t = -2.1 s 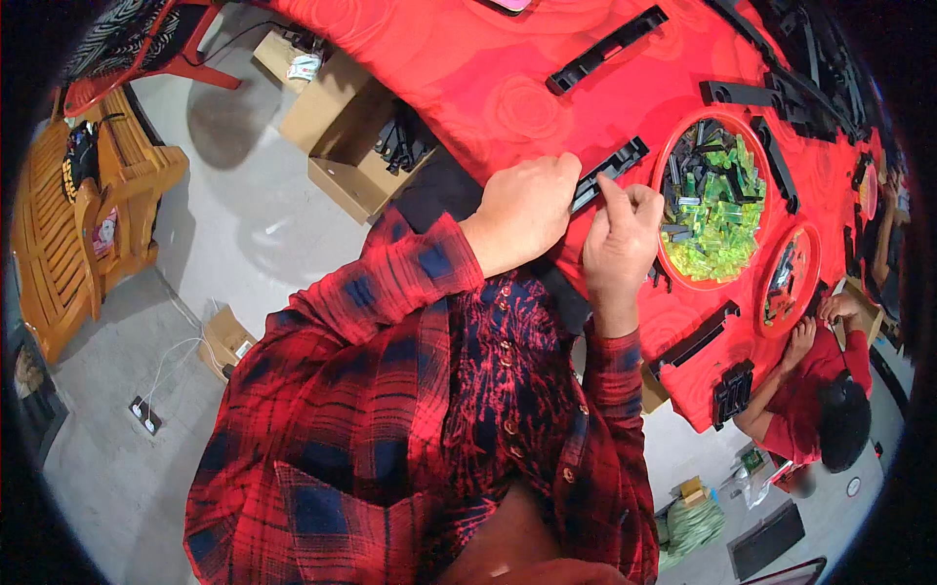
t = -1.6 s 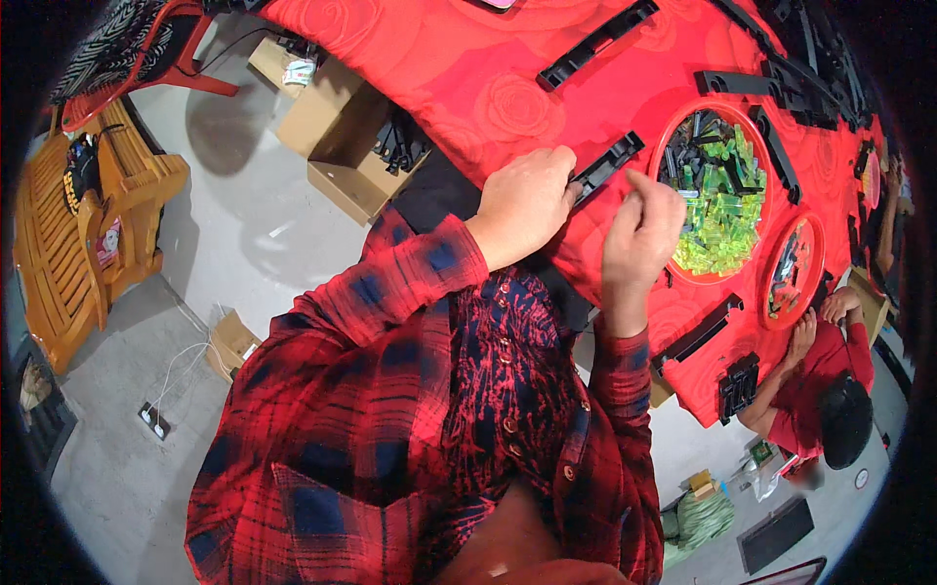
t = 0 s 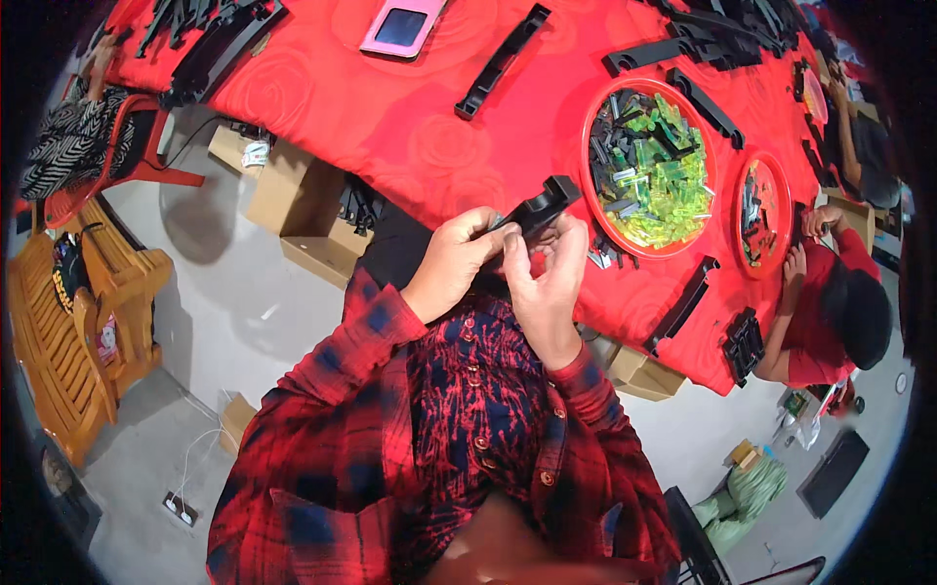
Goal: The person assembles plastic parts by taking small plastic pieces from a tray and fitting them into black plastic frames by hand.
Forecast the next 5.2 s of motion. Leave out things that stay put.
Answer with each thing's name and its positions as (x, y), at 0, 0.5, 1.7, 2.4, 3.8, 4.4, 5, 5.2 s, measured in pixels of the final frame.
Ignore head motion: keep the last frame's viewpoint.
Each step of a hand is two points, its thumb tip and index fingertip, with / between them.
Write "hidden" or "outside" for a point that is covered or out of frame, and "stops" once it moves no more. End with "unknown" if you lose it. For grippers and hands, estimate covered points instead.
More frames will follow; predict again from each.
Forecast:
long black plastic frame: (515, 227) (532, 234) (531, 242) (498, 169) (517, 224) (530, 239) (521, 243) (522, 240)
left hand: (506, 230)/(508, 238) (520, 266)/(540, 239) (503, 237)/(490, 235) (515, 192)/(520, 183) (509, 230)/(501, 209) (522, 236)/(535, 220) (493, 270)/(538, 219) (496, 270)/(536, 214)
right hand: (509, 238)/(538, 222) (560, 205)/(566, 192) (585, 228)/(589, 203) (574, 226)/(568, 201) (544, 212)/(555, 180) (602, 195)/(592, 177) (605, 181)/(582, 168) (605, 180)/(580, 165)

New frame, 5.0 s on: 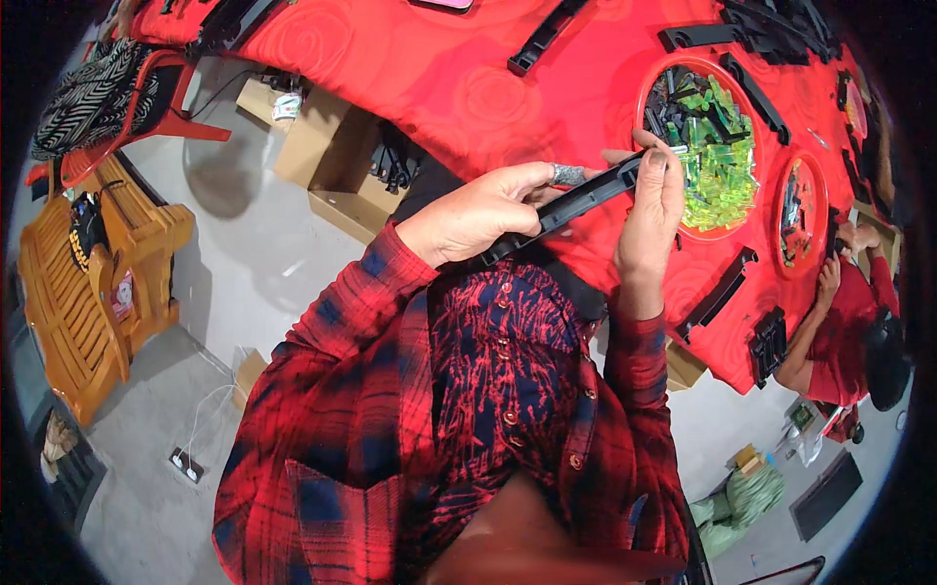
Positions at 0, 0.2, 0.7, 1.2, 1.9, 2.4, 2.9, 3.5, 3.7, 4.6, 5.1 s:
long black plastic frame: (568, 206) (570, 203) (523, 162) (576, 177) (566, 176) (573, 179) (571, 180) (576, 181) (593, 176) (566, 173) (538, 169)
small translucent green plastic piece: hidden hidden hidden hidden (649, 171) (598, 188) (594, 191) (601, 194) (652, 211) (597, 168) (572, 168)
left hand: (538, 231)/(587, 183) (542, 231)/(586, 177) (524, 189)/(509, 150) (553, 185)/(576, 150) (550, 179)/(552, 146) (559, 172)/(553, 145) (559, 172)/(553, 143) (556, 174)/(556, 145) (557, 173)/(593, 167) (545, 184)/(560, 143) (524, 187)/(512, 155)
right hand: (659, 151)/(635, 136) (660, 150)/(633, 133) (653, 158)/(661, 140) (699, 141)/(703, 135) (666, 158)/(658, 148) (596, 195)/(604, 182) (590, 200)/(599, 188) (594, 202)/(600, 187) (655, 220)/(667, 207) (608, 171)/(614, 158) (577, 170)/(584, 163)

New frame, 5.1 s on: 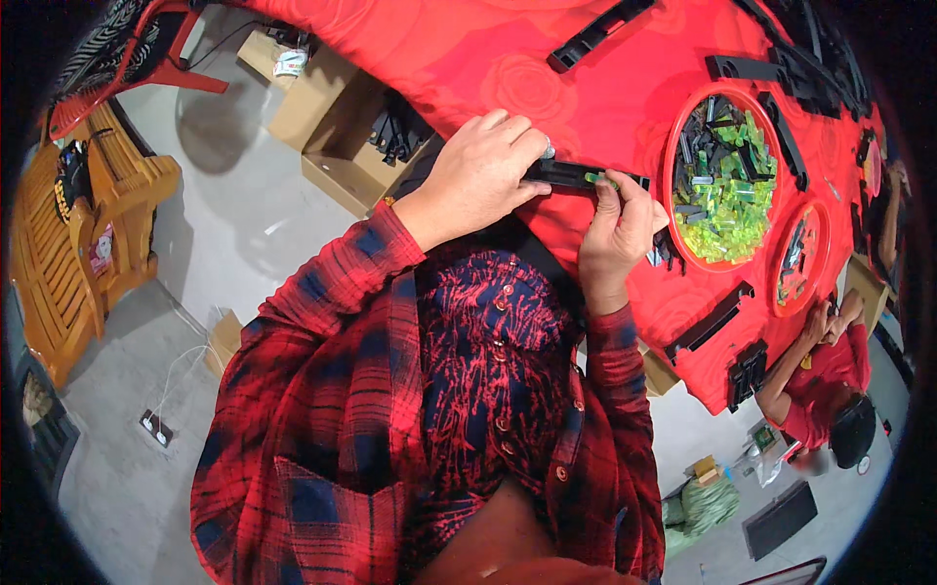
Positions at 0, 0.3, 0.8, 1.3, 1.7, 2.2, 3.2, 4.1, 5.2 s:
long black plastic frame: (561, 174) (559, 171) (557, 171) (560, 172) (592, 182) (584, 184) (557, 169) hidden hidden
long black plastic frame: (602, 28) (602, 28) (602, 28) (602, 28) (602, 28) (602, 28) (602, 28) (602, 28) outside
left hand: (542, 190)/(537, 155) (544, 188)/(534, 150) (545, 187)/(532, 149) (545, 186)/(533, 150) (563, 207)/(560, 150) (543, 219)/(571, 164) (507, 227)/(525, 176) (398, 124)/(386, 110) (613, 41)/outside
right hand: (599, 182)/(608, 175) (599, 174)/(608, 170) (600, 169)/(606, 164) (609, 173)/(614, 164) (743, 217)/(751, 209) (587, 211)/(619, 182) (536, 199)/(578, 164) (572, 178)/(576, 160) (583, 226)/(593, 207)

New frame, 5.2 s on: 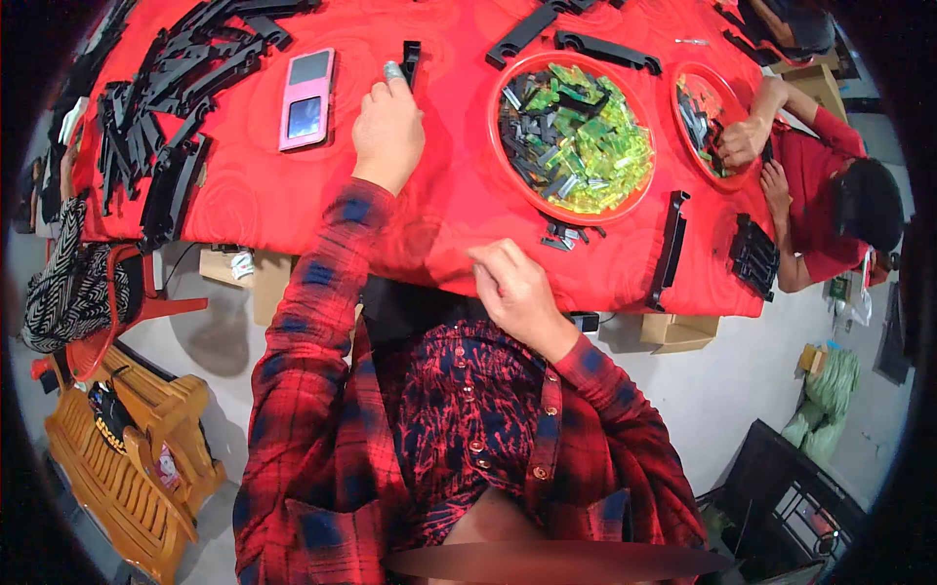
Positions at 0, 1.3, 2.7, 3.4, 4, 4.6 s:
long black plastic frame: (408, 70) (496, 232) (485, 188) (482, 223) stops
left hand: (422, 113)/(389, 72) (493, 233)/(506, 211) (443, 185)/(473, 173) (458, 195)/(481, 184) stops
right hand: (484, 267)/(477, 250) (549, 174)/(563, 156) (563, 177)/(581, 178) (483, 190)/(486, 185) (475, 205)/(478, 199) (482, 216)/(480, 200)

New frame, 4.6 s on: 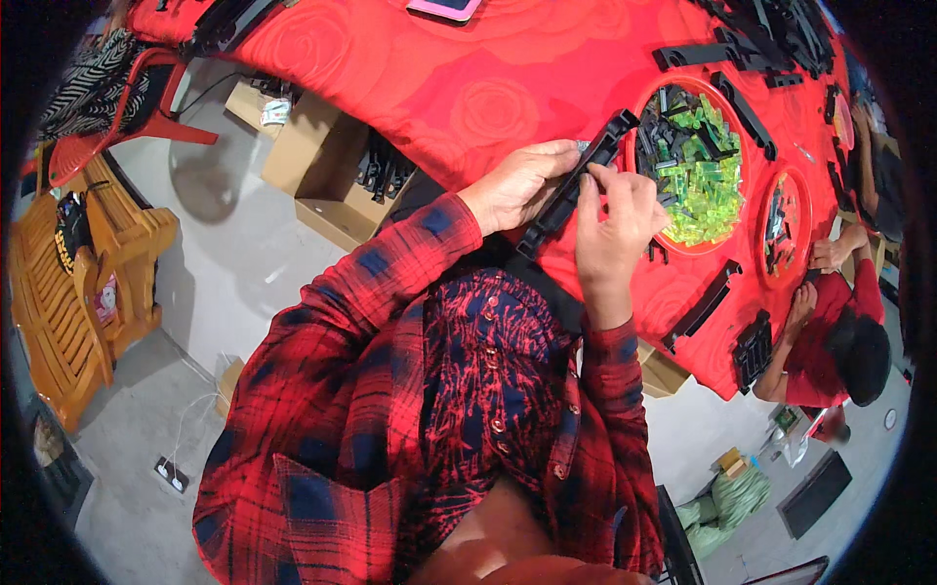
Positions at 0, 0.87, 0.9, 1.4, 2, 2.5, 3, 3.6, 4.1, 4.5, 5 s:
long black plastic frame: (577, 183) (573, 189) (573, 189) (570, 190) (582, 173) (578, 179) (568, 172) (573, 180) (569, 186) (554, 187) (562, 204)
left hand: (572, 152)/(593, 156) (578, 156)/(594, 157) (577, 156)/(593, 157) (577, 155)/(598, 156) (574, 148)/(599, 142) (573, 147)/(596, 142) (562, 140)/(595, 145) (567, 149)/(595, 147) (568, 156)/(595, 149) (548, 157)/(574, 150) (565, 165)/(583, 170)
right hand: (586, 182)/(595, 168) (587, 178)/(594, 171) (586, 178)/(593, 171) (586, 180)/(607, 160) (575, 177)/(589, 172) (573, 185)/(575, 175) (582, 189)/(578, 168) (566, 181)/(568, 172) (558, 192)/(562, 171) (549, 186)/(558, 174) (563, 219)/(563, 230)

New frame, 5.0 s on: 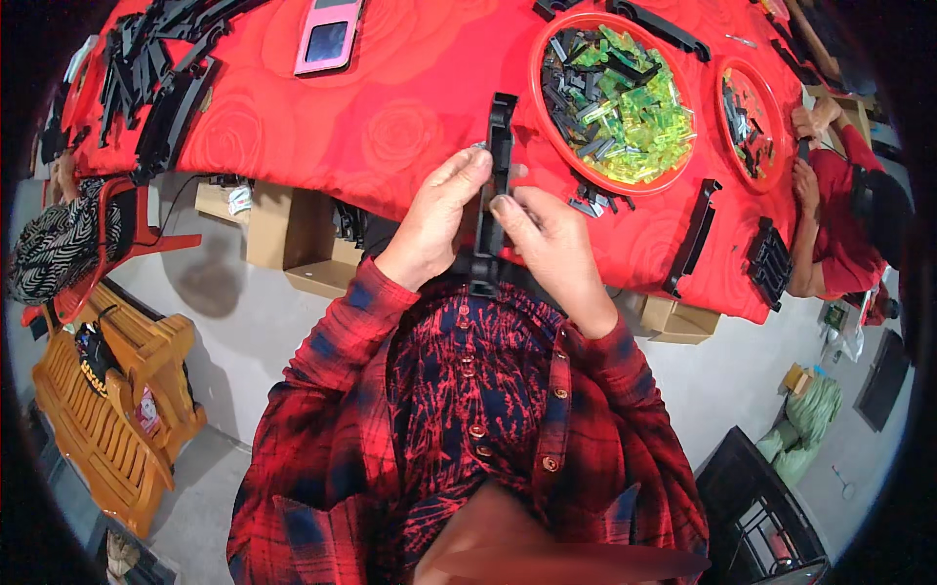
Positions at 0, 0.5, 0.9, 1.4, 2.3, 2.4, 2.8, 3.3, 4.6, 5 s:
long black plastic frame: (493, 193) (482, 152) (509, 190) (489, 161) (448, 187) (449, 191) (455, 200) (454, 181) (476, 152) (475, 138)
small black plastic clip: hidden hidden hidden hidden hidden hidden hidden hidden (560, 129) (523, 158)
left hand: (479, 155)/(503, 153) (486, 160)/(480, 136) (518, 195)/(468, 121) (499, 176)/(451, 131) (432, 162)/(462, 140) (436, 180)/(460, 139) (460, 203)/(467, 137) (447, 173)/(449, 136) (485, 192)/(459, 129) (507, 186)/(498, 144)
right hand: (497, 208)/(507, 217) (608, 155)/(609, 143) (557, 162)/(560, 143) (524, 139)/(536, 118) (464, 156)/(463, 127) (467, 159)/(464, 129) (465, 159)/(463, 124) (471, 162)/(472, 128) (574, 113)/(562, 112) (536, 148)/(525, 143)

